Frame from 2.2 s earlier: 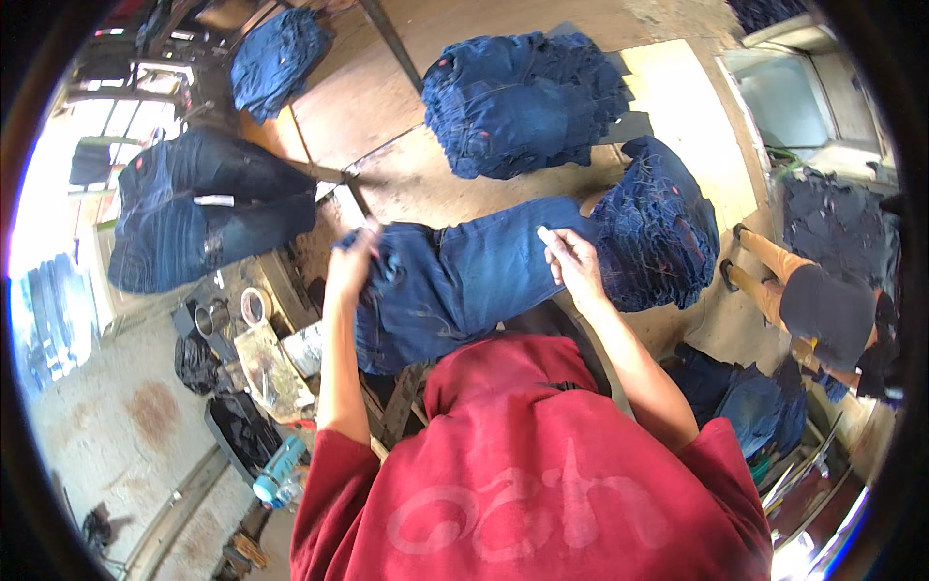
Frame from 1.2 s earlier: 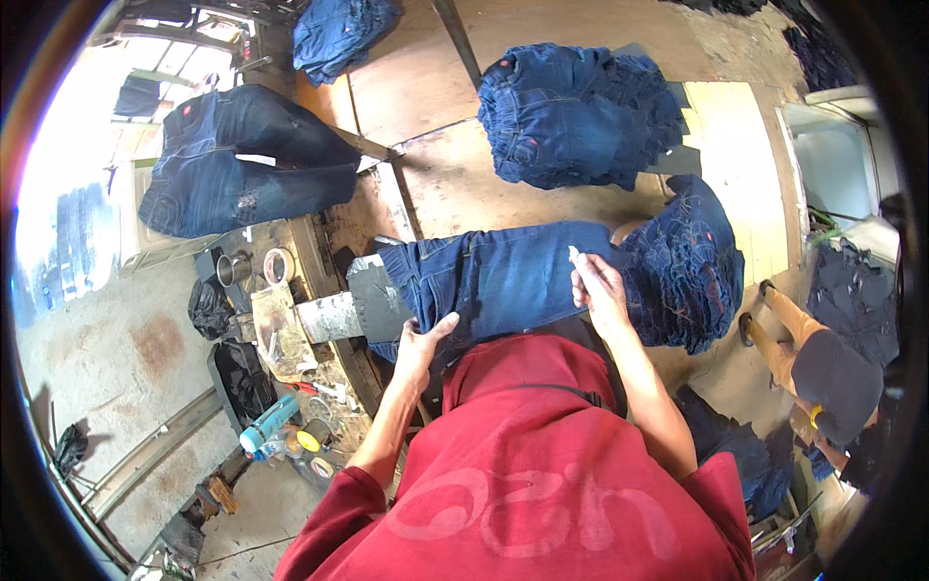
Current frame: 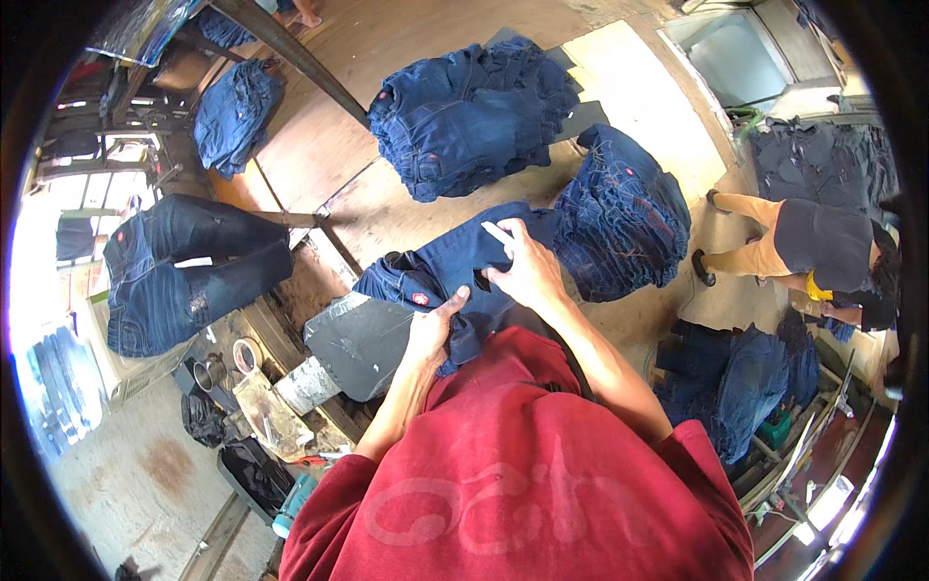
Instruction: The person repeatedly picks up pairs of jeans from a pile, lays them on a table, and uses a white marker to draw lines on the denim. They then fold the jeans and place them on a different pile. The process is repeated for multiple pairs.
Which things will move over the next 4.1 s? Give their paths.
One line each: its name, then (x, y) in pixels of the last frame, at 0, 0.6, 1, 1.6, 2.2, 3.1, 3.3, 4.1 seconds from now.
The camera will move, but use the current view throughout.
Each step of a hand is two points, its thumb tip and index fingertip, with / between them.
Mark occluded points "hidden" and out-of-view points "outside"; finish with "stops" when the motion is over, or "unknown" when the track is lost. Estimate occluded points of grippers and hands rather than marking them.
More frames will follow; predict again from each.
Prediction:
blue denim jeans: (453, 272) (469, 264) (467, 262) (466, 264) (461, 266) (532, 192) (485, 243) (486, 254)
white marker: (496, 232) (481, 294) (490, 274) (485, 278) (473, 281) (635, 156) hidden hidden
left hand: (466, 290)/(465, 286) (462, 308)/(468, 296) (466, 306)/(471, 296) (463, 308)/(467, 296) (458, 312)/(461, 299) (508, 264)/(510, 245) (448, 268)/(446, 252) (490, 333)/(491, 295)
right hand: (489, 269)/(504, 227) (488, 301)/(489, 290) (496, 297)/(497, 281) (489, 300)/(489, 285) (496, 293)/(493, 276) (607, 155)/(610, 160) (539, 257)/(545, 236) (466, 191)/(481, 179)

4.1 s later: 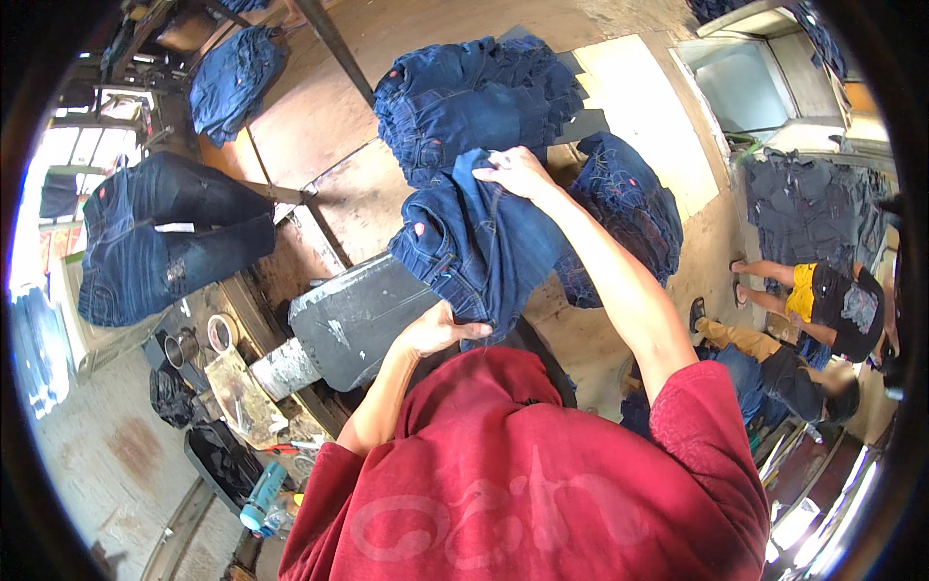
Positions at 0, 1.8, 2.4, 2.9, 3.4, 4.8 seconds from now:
blue denim jeans: (486, 247) (433, 290) (421, 278) (423, 280) (429, 280) (433, 280)
white marker: hidden (476, 284) (432, 265) (446, 282) (456, 301) (456, 288)
left hand: (485, 329)/(488, 290) (450, 222)/(436, 230) (441, 191)/(433, 186) stops
right hand: (471, 180)/(486, 170) (471, 287)/(470, 275) (436, 277)/(434, 268) (451, 293)/(447, 282) (456, 298)/(455, 298) (460, 294)/(458, 293)

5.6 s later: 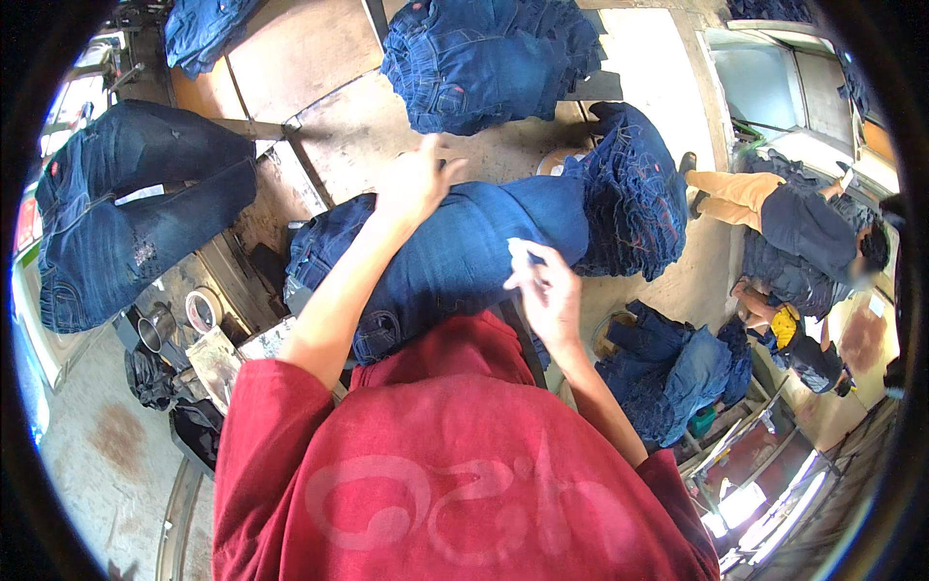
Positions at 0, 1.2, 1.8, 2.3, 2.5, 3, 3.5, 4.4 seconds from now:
blue denim jeans: (450, 254) (456, 230) (458, 241) (459, 236) (458, 232) (442, 232) (507, 207) (486, 52)
white marker: (520, 259) (513, 241) (513, 313) (476, 333) (486, 332) (573, 273) (710, 178) (657, 196)
left hand: (449, 167)/(428, 146) (438, 309)/(436, 282) (450, 326)/(458, 307) (447, 340)/(455, 301) (444, 341)/(451, 297) (419, 322)/(413, 287) (418, 235)/(413, 220) (310, 151)/(310, 148)
right hand: (520, 260)/(516, 253) (496, 264)/(520, 238) (517, 325)/(525, 323) (476, 361)/(485, 339) (482, 363)/(493, 339) (565, 285)/(573, 280) (703, 156)/(701, 184) (651, 213)/(661, 199)

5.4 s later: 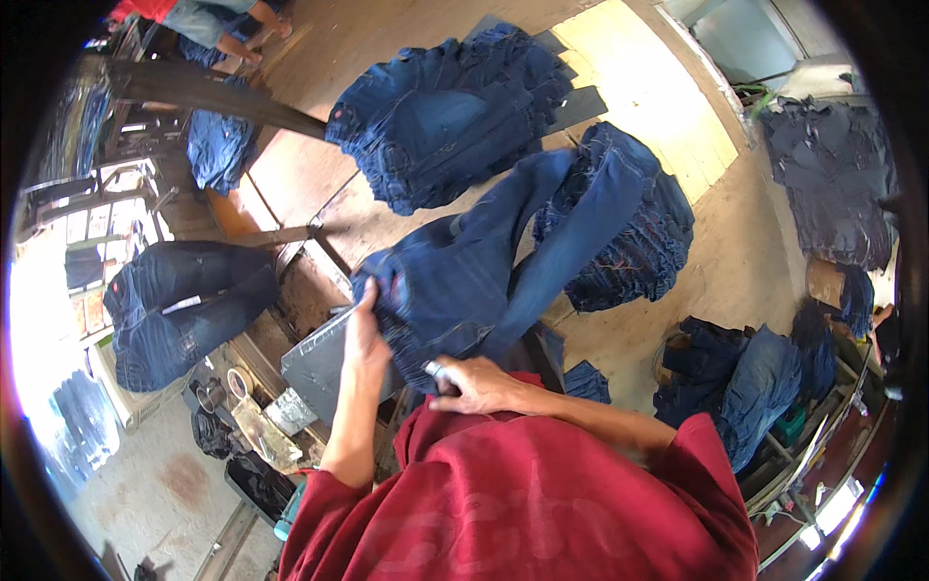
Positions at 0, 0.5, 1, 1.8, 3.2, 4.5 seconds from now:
blue denim jeans: (472, 276) (411, 325) (425, 308) (394, 315) (408, 333) (385, 328)
white marker: (434, 370) (549, 286) (477, 318) (332, 379) (416, 313) (409, 291)
left hand: (370, 278)/(392, 269) (302, 344)/(306, 350) (394, 363)/(373, 331) (527, 314)/(515, 270) (450, 259)/(416, 263) (432, 221)/(426, 209)
right hand: (437, 407)/(446, 377) (538, 245)/(535, 269) (618, 186)/(607, 187) (339, 364)/(336, 365) (422, 322)/(419, 312) (412, 298)/(412, 297)

